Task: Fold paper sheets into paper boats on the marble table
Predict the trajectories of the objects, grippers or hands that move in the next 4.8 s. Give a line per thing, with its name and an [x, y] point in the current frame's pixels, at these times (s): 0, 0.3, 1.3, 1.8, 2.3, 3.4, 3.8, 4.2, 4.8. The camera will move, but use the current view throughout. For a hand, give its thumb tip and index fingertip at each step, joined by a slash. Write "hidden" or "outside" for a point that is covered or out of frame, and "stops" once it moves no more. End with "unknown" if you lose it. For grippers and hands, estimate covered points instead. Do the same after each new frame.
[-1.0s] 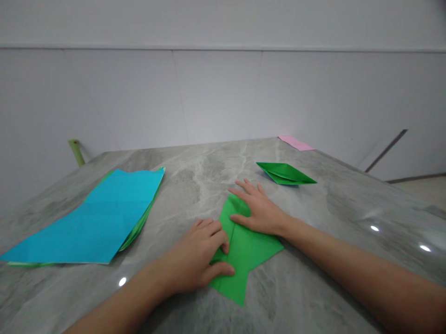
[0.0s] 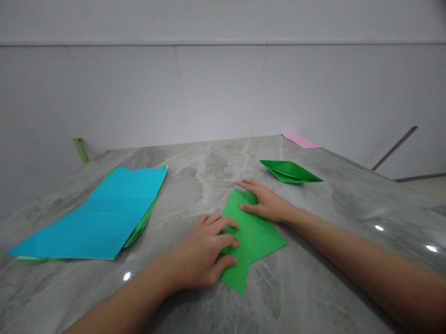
green folded paper sheet: [247, 237] [247, 234] [246, 233] [245, 232] [244, 233] [236, 211] [227, 209] [224, 208] [224, 204]
left hand: [233, 259]/[241, 250] [238, 254]/[237, 250] [238, 242]/[244, 231] [235, 257]/[233, 277] [239, 280]/[233, 312] [243, 246]/[235, 217] [227, 231]/[224, 209] [220, 222]/[224, 211] [223, 209]/[226, 210]
right hand: [242, 207]/[236, 183] [243, 199]/[242, 180] [235, 206]/[239, 183] [235, 206]/[239, 184] [236, 206]/[239, 185] [264, 189]/[260, 184] [263, 190]/[255, 188] [267, 191]/[249, 189] [242, 207]/[241, 209]

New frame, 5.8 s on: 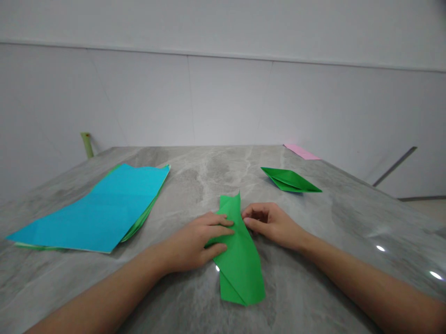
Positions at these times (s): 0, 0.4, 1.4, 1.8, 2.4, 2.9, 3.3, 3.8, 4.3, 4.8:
green folded paper sheet: [236, 247] [238, 247] [249, 233] [247, 241] [247, 243] [248, 250] [246, 251] [247, 253] [246, 253] [249, 244]
left hand: [225, 249]/[237, 238] [224, 249]/[237, 233] [218, 224]/[214, 230] [218, 228]/[212, 231] [220, 235]/[219, 237] [217, 231]/[220, 239] [214, 231]/[228, 235] [207, 247]/[225, 244] [197, 237]/[203, 250] [210, 271]/[217, 289]
right hand: [241, 221]/[244, 227] [244, 212]/[247, 225] [253, 207]/[248, 209] [243, 224]/[243, 220] [245, 220]/[246, 225] [249, 229]/[248, 234] [247, 228]/[241, 232] [246, 252]/[229, 239] [253, 258]/[227, 232] [264, 216]/[240, 197]

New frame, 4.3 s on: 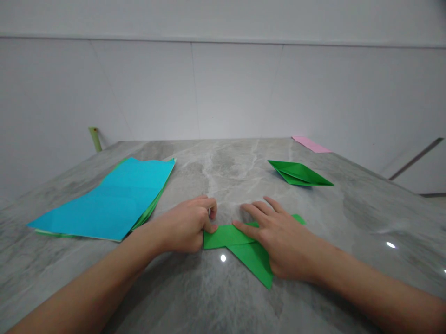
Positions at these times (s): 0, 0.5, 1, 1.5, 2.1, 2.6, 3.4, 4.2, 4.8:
green folded paper sheet: [252, 245] [255, 237] [255, 241] [257, 241] [265, 253] [260, 270] [258, 268] [249, 233] [250, 234]
left hand: [203, 229]/[208, 241] [216, 261]/[223, 279] [223, 280]/[229, 294] [227, 281]/[235, 295] [247, 274]/[250, 272] [247, 281]/[247, 272] [246, 282]/[261, 247] [231, 207]/[233, 193] [229, 204]/[232, 192]
right hand: [259, 251]/[233, 224] [270, 209]/[246, 189] [240, 243]/[237, 201] [238, 220]/[238, 186] [244, 219]/[246, 181] [247, 227]/[247, 185] [258, 201]/[256, 177] [244, 214]/[236, 204] [245, 214]/[237, 204]

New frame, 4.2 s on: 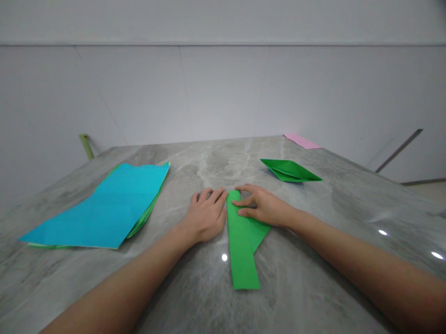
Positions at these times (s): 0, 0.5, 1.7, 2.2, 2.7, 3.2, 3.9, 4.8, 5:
green folded paper sheet: [245, 232] [246, 232] [246, 234] [248, 235] [249, 235] [245, 236] [248, 238] stops
left hand: [226, 208]/[228, 194] [225, 205]/[227, 192] [225, 238]/[217, 250] [225, 277]/[218, 281] [238, 295]/[226, 303] [254, 267]/[238, 213] [259, 282]/[249, 227] [255, 307]/[273, 265] [255, 307]/[266, 243]
right hand: [239, 214]/[231, 204] [240, 213]/[232, 204] [240, 214]/[232, 204] [240, 214]/[232, 205] [241, 215]/[232, 205] [243, 238]/[233, 204] [243, 217]/[238, 208] [242, 203]/[243, 199] [241, 200]/[242, 196]

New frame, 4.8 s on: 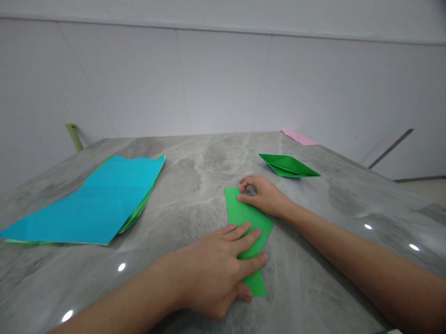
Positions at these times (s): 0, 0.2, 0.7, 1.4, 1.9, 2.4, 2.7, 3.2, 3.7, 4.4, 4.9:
green folded paper sheet: [249, 233] [247, 230] [246, 231] [246, 231] [245, 231] [247, 233] [249, 232] [242, 232] [244, 251] [238, 256] [251, 213]
left hand: [253, 302]/[271, 259] [252, 302]/[264, 238] [251, 281]/[248, 222] [245, 291]/[269, 257] [249, 293]/[259, 232] [249, 292]/[258, 239] [248, 277]/[255, 236] [241, 218]/[239, 225] [243, 240]/[235, 250] [245, 237]/[233, 254] [238, 242]/[235, 249]
right hand: [240, 197]/[241, 193] [239, 195]/[240, 191] [239, 195]/[241, 192] [240, 194]/[240, 192] [259, 227]/[242, 189] [235, 202]/[246, 202] [241, 204]/[248, 204] [235, 202]/[237, 197] [237, 197]/[244, 206] [238, 198]/[236, 199] [260, 168]/[259, 171]

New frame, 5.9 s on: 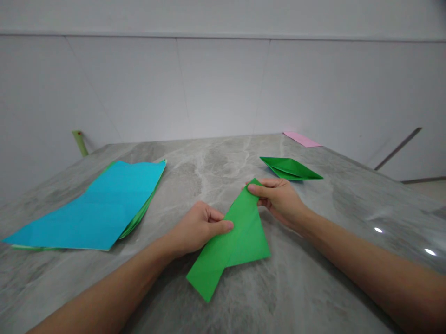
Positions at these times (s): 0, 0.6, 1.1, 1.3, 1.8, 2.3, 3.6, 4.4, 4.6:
green folded paper sheet: [238, 238] [230, 210] [234, 209] [233, 209] [232, 207] [234, 205] [253, 211] [250, 210] [249, 208]
left hand: [238, 227]/[228, 244] [232, 208]/[239, 196] [236, 215]/[232, 187] [237, 216]/[231, 186] [242, 218]/[230, 185] [240, 220]/[228, 186] [233, 225]/[239, 195] [225, 217]/[238, 202] [223, 216]/[232, 195]
right hand: [247, 187]/[248, 188] [232, 205]/[226, 195] [231, 206]/[225, 196] [231, 206]/[226, 197] [235, 210]/[222, 196] [237, 205]/[247, 223] [238, 207]/[240, 209] [237, 211]/[237, 209] [239, 205]/[238, 207]

